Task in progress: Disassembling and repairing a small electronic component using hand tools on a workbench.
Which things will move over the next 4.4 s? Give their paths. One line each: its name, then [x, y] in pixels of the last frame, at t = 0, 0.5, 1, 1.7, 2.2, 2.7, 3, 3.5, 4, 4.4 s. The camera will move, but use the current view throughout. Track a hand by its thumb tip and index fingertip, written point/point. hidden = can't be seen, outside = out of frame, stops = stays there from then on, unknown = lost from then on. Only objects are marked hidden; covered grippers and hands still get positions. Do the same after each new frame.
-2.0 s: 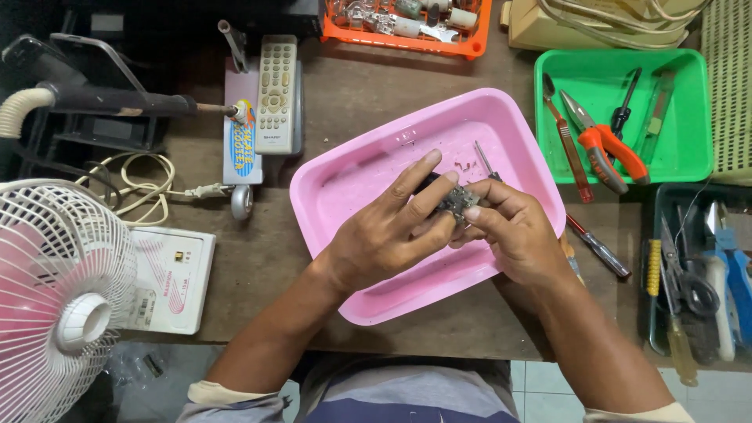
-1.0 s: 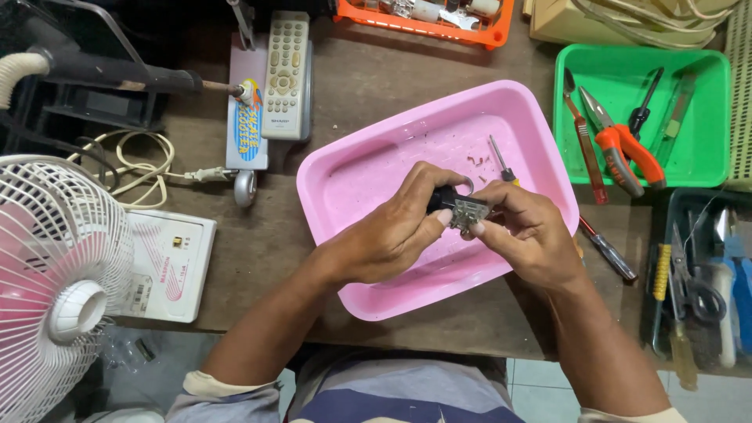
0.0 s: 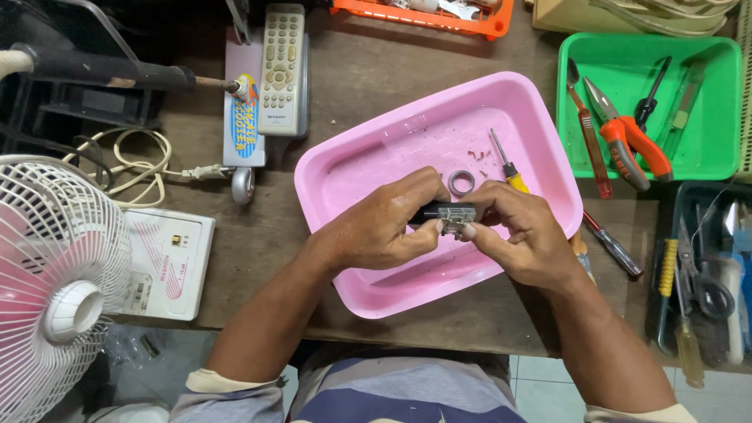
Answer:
black push-button switch body with red button: [435, 211] [430, 206] [425, 200] [425, 203] [434, 204] [431, 204] [426, 206] [426, 207] [388, 159] [394, 157]
clear contact block with metal terminals: [456, 219] [451, 212] [447, 208] [451, 210] [458, 214] [457, 212] [455, 214] [453, 216] [409, 159] [413, 157]
left hand: [434, 225]/[443, 213] [433, 217]/[440, 212] [428, 208]/[440, 207] [430, 214]/[440, 209] [440, 214]/[449, 209] [436, 209]/[447, 203] [445, 214]/[451, 203] [450, 216]/[450, 207] [405, 167]/[411, 159] [410, 163]/[417, 153]
right hand: [467, 227]/[460, 214] [465, 220]/[450, 205] [472, 208]/[448, 191] [481, 215]/[467, 164] [457, 228]/[459, 191] [458, 222]/[456, 190] [455, 223]/[452, 193] [454, 227]/[448, 192] [582, 147]/[601, 128] [501, 168]/[507, 167]

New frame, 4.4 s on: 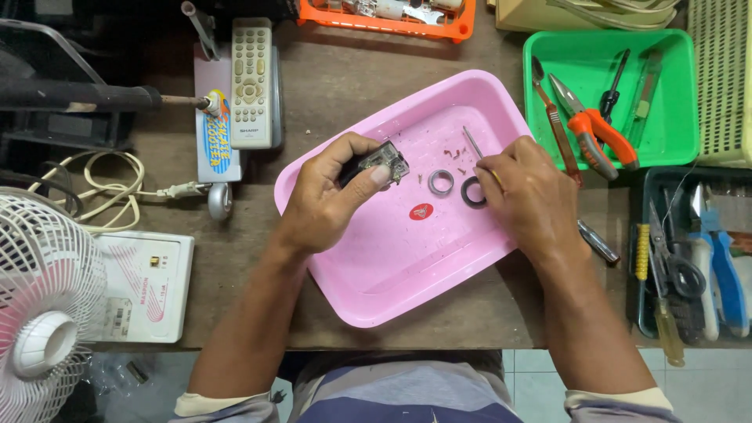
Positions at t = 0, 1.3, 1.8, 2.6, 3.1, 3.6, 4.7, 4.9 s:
black push-button switch body with red button: [369, 163] [366, 165] [380, 172] [398, 216] [425, 182] [423, 182] [384, 157] [387, 157]
clear contact block with metal terminals: [388, 162] [371, 146] [389, 156] [419, 207] [450, 177] [447, 171] [413, 234] [417, 233]
left hand: [386, 169]/[392, 158] [359, 140]/[381, 148] [380, 148]/[399, 154] [412, 195]/[421, 210] [412, 198]/[409, 168] [406, 190]/[408, 160] [363, 160]/[380, 151] [364, 160]/[383, 152]

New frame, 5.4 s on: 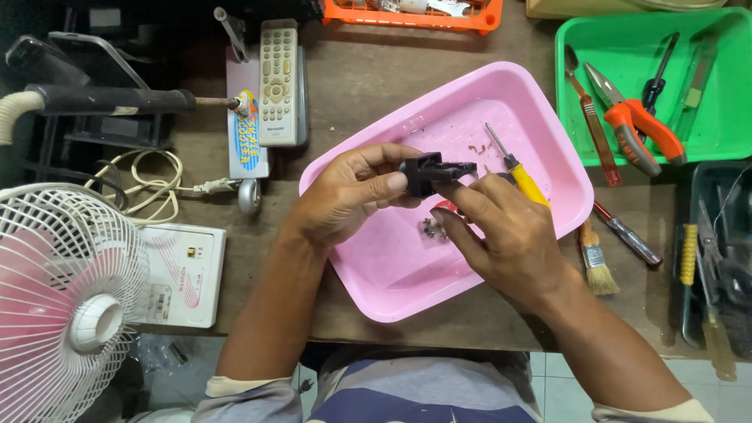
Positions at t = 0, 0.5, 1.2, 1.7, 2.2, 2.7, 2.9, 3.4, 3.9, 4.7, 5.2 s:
black push-button switch body with red button: [431, 173] [435, 159] [454, 184] [446, 189] [442, 190] [443, 197] [443, 203] [443, 205] [448, 215] [443, 220] [446, 193]
left hand: [404, 177]/[419, 154] [410, 167]/[420, 140] [438, 207]/[434, 150] [434, 200]/[431, 162] [435, 197]/[431, 159] [433, 198]/[429, 165] [433, 205]/[431, 172] [433, 205]/[437, 163] [429, 217]/[440, 176] [427, 218]/[438, 188] [419, 187]/[440, 153]
right hand: [443, 210]/[439, 187] [445, 209]/[443, 181] [465, 195]/[473, 171] [460, 192]/[465, 171] [456, 198]/[463, 170] [454, 202]/[459, 167] [457, 206]/[456, 165] [463, 205]/[455, 165] [464, 214]/[452, 175] [459, 219]/[449, 180] [463, 198]/[469, 161]

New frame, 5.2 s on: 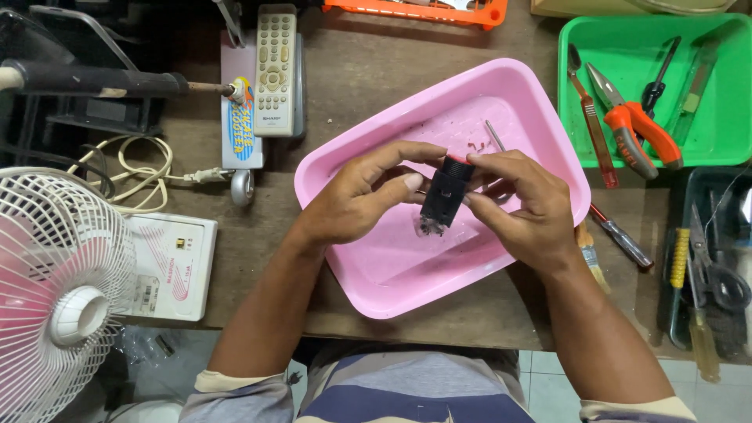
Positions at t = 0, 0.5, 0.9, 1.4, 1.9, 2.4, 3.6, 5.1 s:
black push-button switch body with red button: [448, 190] [444, 187] [443, 190] [442, 198] [451, 210] [456, 221] [447, 200] [449, 168]
left hand: [422, 184]/[443, 150] [433, 206]/[445, 164] [439, 204]/[449, 164] [433, 190]/[443, 155] [440, 201]/[444, 183] [446, 214]/[445, 193] [433, 174]/[437, 190] [425, 172]/[414, 150]
right hand: [464, 196]/[472, 158] [449, 196]/[462, 172] [461, 194]/[455, 181] [459, 203]/[458, 163] [466, 220]/[451, 184] [471, 225]/[457, 196] [457, 219]/[441, 195] [472, 164]/[452, 168]

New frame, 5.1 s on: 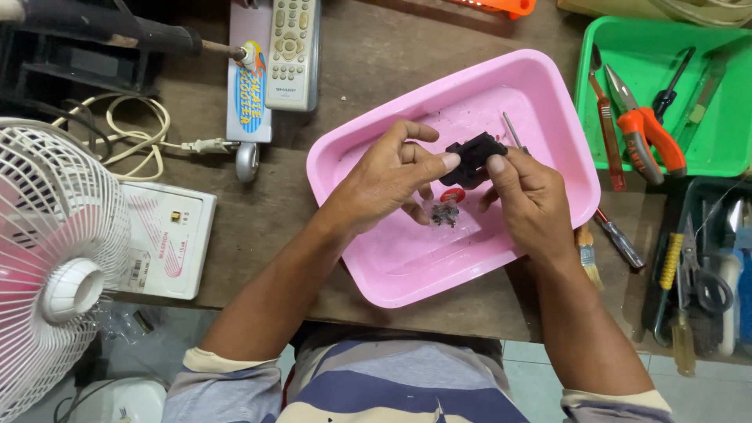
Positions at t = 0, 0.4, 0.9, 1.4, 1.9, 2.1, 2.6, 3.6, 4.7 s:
left hand: [454, 162]/[436, 138] [448, 172]/[428, 131] [447, 173]/[433, 133] [453, 165]/[434, 125] [454, 187]/[455, 142] [451, 187]/[455, 145] [451, 161]/[455, 120] [453, 166]/[433, 146] [457, 170]/[442, 151]
right hand: [495, 158]/[472, 160] [487, 162]/[467, 147] [482, 165]/[466, 148] [494, 161]/[473, 148] [495, 159]/[474, 159] [492, 162]/[482, 150] [489, 166]/[475, 175] [473, 170]/[482, 181] [477, 171]/[486, 177]

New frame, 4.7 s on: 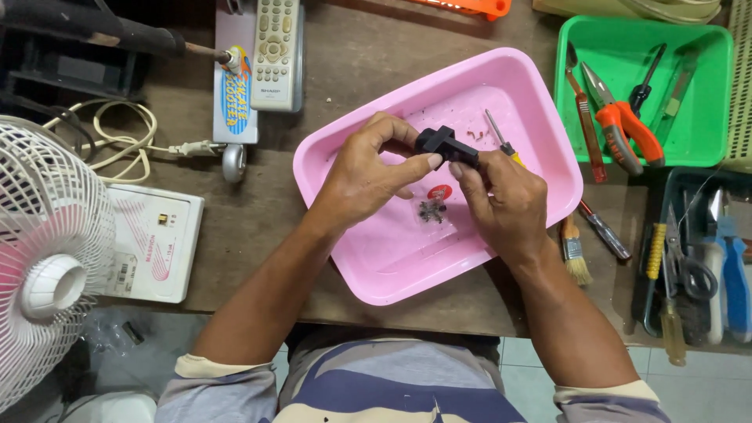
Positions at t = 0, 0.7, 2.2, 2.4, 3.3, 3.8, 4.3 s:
black push-button switch body with red button: [447, 147] [444, 150] [455, 153] [457, 153] [462, 141] [464, 142] [459, 146]
left hand: [438, 161]/[424, 145] [432, 163]/[415, 153] [433, 154]/[422, 159] [435, 157]/[430, 166] [428, 145]/[432, 141] [428, 148]/[433, 144] [435, 157]/[426, 146]
right hand: [461, 164]/[470, 171] [459, 161]/[467, 169] [483, 147]/[471, 180] [481, 147]/[470, 173] [487, 145]/[476, 165] stops

